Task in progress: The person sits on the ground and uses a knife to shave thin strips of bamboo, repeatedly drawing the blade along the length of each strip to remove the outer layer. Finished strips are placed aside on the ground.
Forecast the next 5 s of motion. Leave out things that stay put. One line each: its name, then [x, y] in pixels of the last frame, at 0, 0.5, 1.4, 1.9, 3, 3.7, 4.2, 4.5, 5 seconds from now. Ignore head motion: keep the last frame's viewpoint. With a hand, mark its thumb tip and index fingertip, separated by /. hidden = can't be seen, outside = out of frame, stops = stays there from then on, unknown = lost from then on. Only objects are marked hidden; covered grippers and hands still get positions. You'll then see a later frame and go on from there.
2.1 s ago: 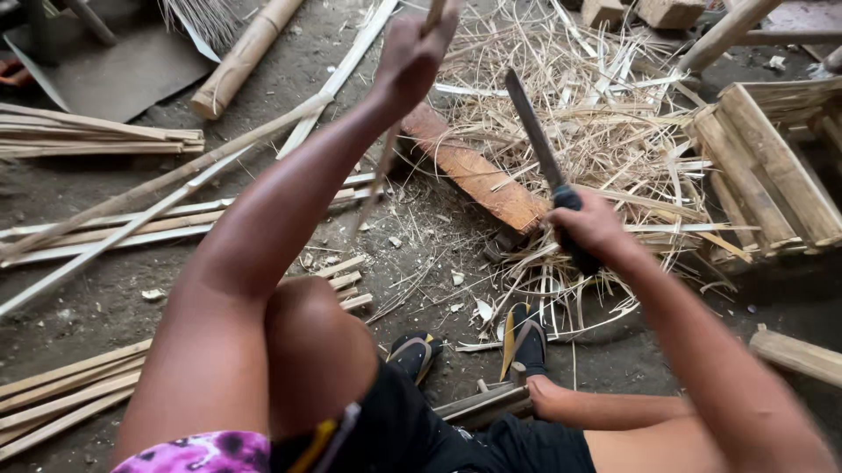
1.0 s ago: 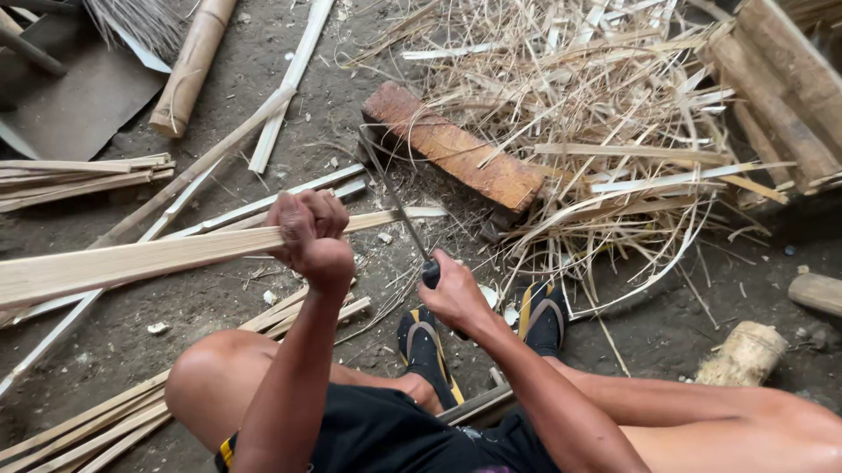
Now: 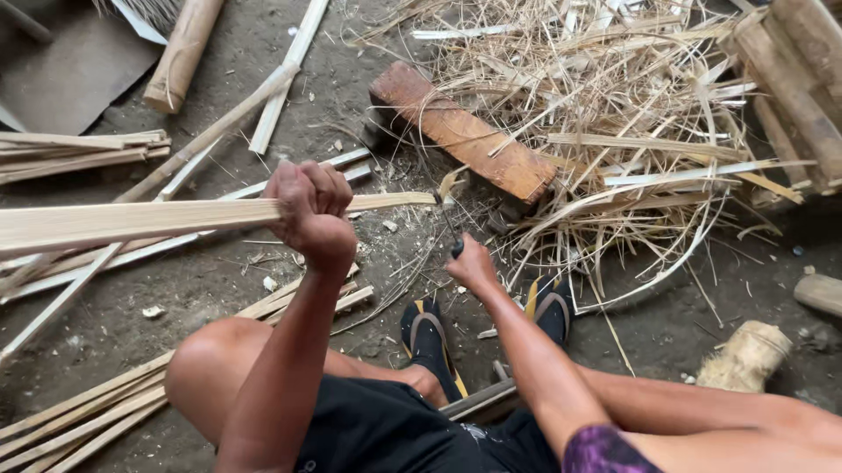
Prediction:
large knife with dark handle: [450, 226] [484, 203] [495, 198] [424, 182] [515, 215] [459, 209] [481, 194] [495, 197] [487, 206]
flat tan bamboo strip: [257, 212] [291, 94] [273, 102] [248, 112] [269, 76] [282, 89] [306, 109] [314, 101] [269, 99]
left hand: [297, 178]/[312, 205] [307, 47]/[348, 95] [289, 42]/[316, 85] [259, 59]/[286, 107] [278, 75]/[316, 84] [291, 100]/[335, 115] [331, 94]/[349, 137] [342, 83]/[357, 129] [265, 66]/[304, 119]
right hand: [447, 261]/[453, 250] [474, 230]/[486, 219] [484, 233]/[494, 220] [451, 242]/[457, 229] [503, 243]/[511, 244] [465, 255]/[478, 238] [487, 274]/[495, 264] [487, 261]/[498, 257] [492, 245]/[501, 234]

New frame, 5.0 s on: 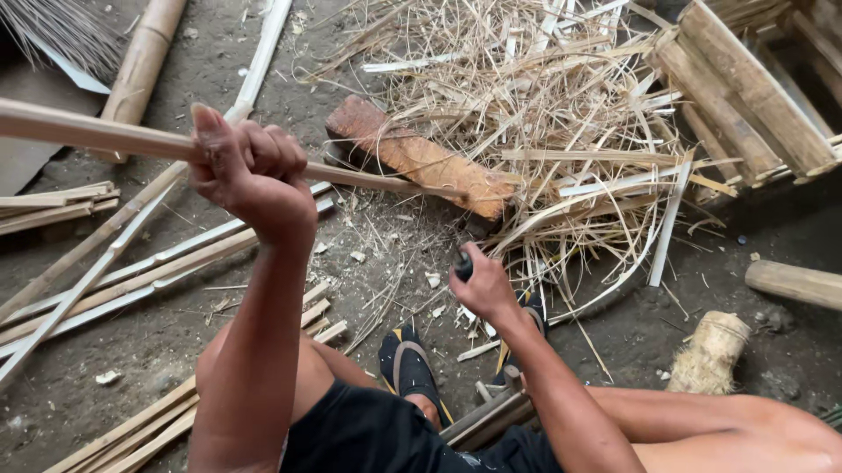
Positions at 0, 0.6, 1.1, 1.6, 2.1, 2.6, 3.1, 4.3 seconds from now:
large knife with dark handle: [449, 226] [474, 230] [431, 188] [467, 209] [429, 172] [467, 204] [480, 208] [323, 289]
flat tan bamboo strip: [204, 151] [250, 67] [258, 93] [220, 80] [288, 125] [173, 122] [235, 114] outside
left hand: [195, 120]/[245, 167] [262, 103]/[317, 114] [307, 120]/[342, 135] [275, 91]/[307, 117] [345, 122]/[369, 141] [263, 101]/[303, 121] [325, 86]/[323, 91] [199, 366]/[186, 385]
right hand: [457, 264]/[465, 252] [474, 271]/[480, 264] [437, 257]/[449, 250] [477, 258]/[485, 248] [441, 253]/[453, 247] [463, 249]/[470, 238] [477, 251]/[484, 249] [358, 334]/[368, 321]

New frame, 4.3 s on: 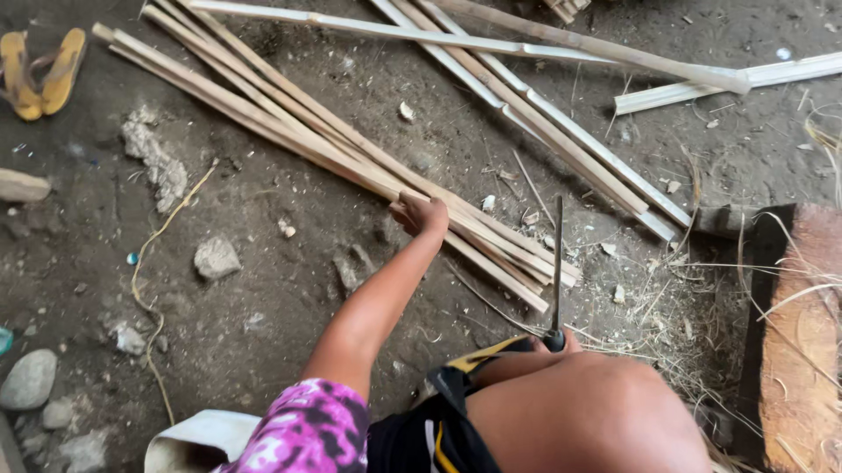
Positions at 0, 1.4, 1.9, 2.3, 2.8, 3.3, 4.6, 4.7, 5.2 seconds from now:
large knife with dark handle: [556, 292] [698, 385] [712, 434] outside outside [755, 452] [724, 397] [629, 365] [744, 404]
flat tan bamboo strip: [335, 160] [420, 203] stops
long pale bamboo strip: [421, 35] [501, 158] [639, 308] [639, 290] [654, 275] [697, 307] [642, 349] [647, 353] [651, 353]
left hand: [432, 203]/[412, 200] [613, 202]/[600, 193] [742, 323]/[804, 282] [568, 263]/[563, 260] [667, 284]/[638, 293] [818, 351]/outside [583, 371]/[569, 360] [585, 368]/[573, 357] [587, 375]/[578, 365]
right hand: [527, 351]/[542, 353] [630, 394]/[636, 400] [677, 425]/[666, 430] [702, 468]/outside [834, 393]/[823, 394] [704, 442]/[700, 447] [691, 465]/[702, 463] [677, 450]/[677, 447] outside

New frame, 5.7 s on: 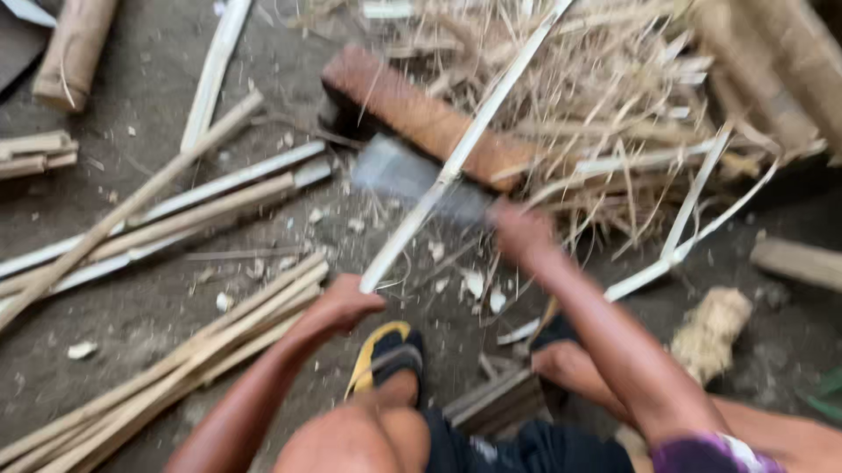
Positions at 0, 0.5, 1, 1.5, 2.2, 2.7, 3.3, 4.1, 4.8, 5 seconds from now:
large knife with dark handle: [454, 200] [463, 177] [378, 245] [462, 157] [380, 253] [440, 172] [480, 165] [454, 186] [485, 147] [478, 156]
long pale bamboo strip: [414, 221] [404, 217] [382, 220] [325, 257] [391, 220] [295, 282] [312, 273] [287, 295] [285, 289] [266, 254]
left hand: [383, 293]/[376, 293] [342, 303]/[329, 307] [302, 285]/[299, 287] [227, 340]/[225, 349] [337, 279]/[335, 288] [269, 325]/[268, 339] [259, 336]/[243, 328] [275, 310]/[265, 303] [368, 259]/[366, 258] [316, 216]/[322, 210]
right hand: [486, 236]/[481, 230] [496, 222]/[504, 202] [461, 246]/[461, 229] [493, 218]/[505, 203] [456, 252]/[450, 240] [474, 249]/[491, 217] [509, 228]/[516, 211] [476, 238]/[484, 225] [508, 217]/[519, 198] [509, 214]/[516, 198]

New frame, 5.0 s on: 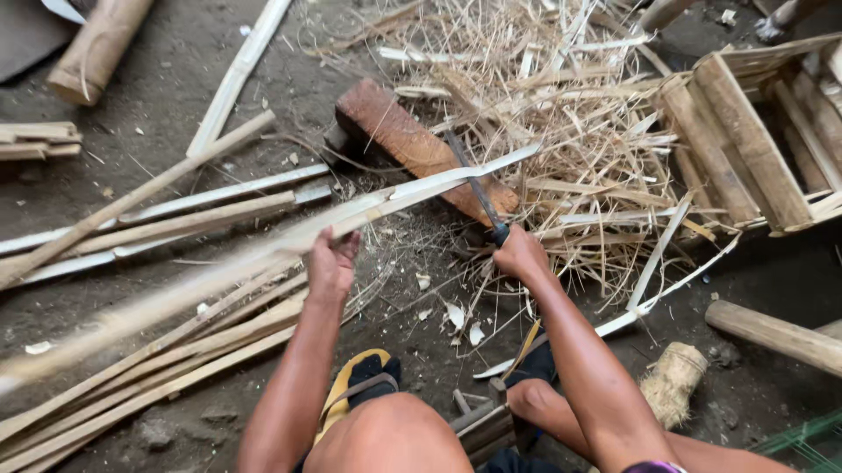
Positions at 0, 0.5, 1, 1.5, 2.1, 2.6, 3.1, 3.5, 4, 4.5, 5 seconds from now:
large knife with dark handle: [480, 194] [481, 188] [486, 169] [469, 195] [477, 232] [521, 248] [490, 277] [502, 275] [476, 247] [487, 223] [402, 277]
long pale bamboo strip: [270, 256] outside outside outside outside [349, 8] [389, 203] [388, 238] [421, 208] [414, 233] [409, 229]
thin curved bamboo peeling: hidden hidden [804, 59] [700, 142] [711, 145] [717, 131] [699, 164] stops
left hand: [325, 228]/[330, 223] outside outside outside outside/[450, 22] outside/[385, 4] [411, 178]/[435, 198] [390, 239]/[377, 219] [409, 249]/[398, 208] [374, 277]/[368, 280] [347, 294]/[340, 304]
right hand: [503, 250]/[510, 237] [465, 242]/[481, 231] [482, 245]/[488, 233] [464, 256]/[471, 246] [467, 277]/[472, 261] [494, 278]/[501, 274] [461, 313]/[473, 314] [470, 312]/[483, 310] [458, 297]/[477, 285] [486, 264]/[503, 273] [450, 294]/[468, 278]

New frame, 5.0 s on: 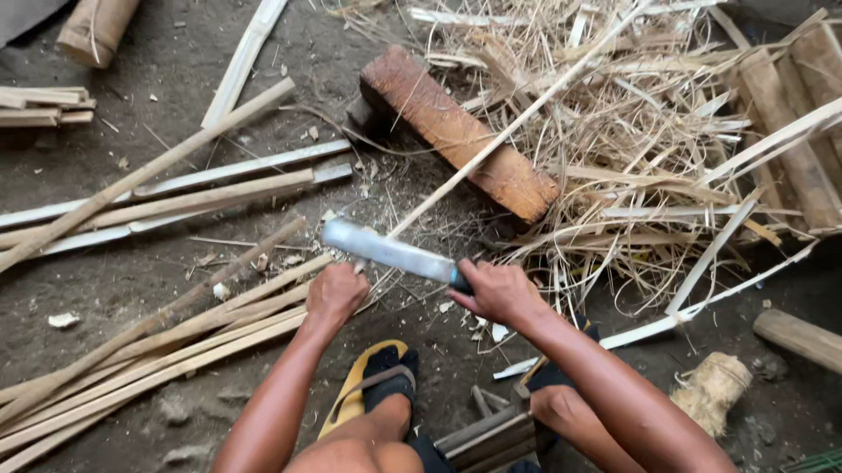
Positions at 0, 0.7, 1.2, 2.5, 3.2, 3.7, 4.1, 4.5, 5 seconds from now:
large knife with dark handle: [410, 260] [413, 231] [522, 160] [502, 194] [458, 195] [547, 151] [471, 211] [408, 251] [424, 211]
long pale bamboo strip: [421, 208] [406, 204] [380, 229] [404, 224] [377, 229] [369, 240] [405, 228] [412, 220] [371, 224]
left hand: [355, 274]/[348, 284] [296, 297]/[291, 305] [245, 318]/[243, 313] [301, 299]/[298, 295] [261, 323]/[257, 323] [227, 348]/[220, 353] [360, 271]/[347, 285] [342, 281]/[331, 290] [271, 304]/[252, 314]
right hand: [460, 280]/[481, 263] [452, 266]/[478, 255] [520, 211]/[541, 200] [485, 234]/[505, 240] [477, 249]/[496, 248] [555, 203]/[580, 205] [483, 255]/[493, 263] [449, 280]/[472, 273] [469, 261]/[485, 255]

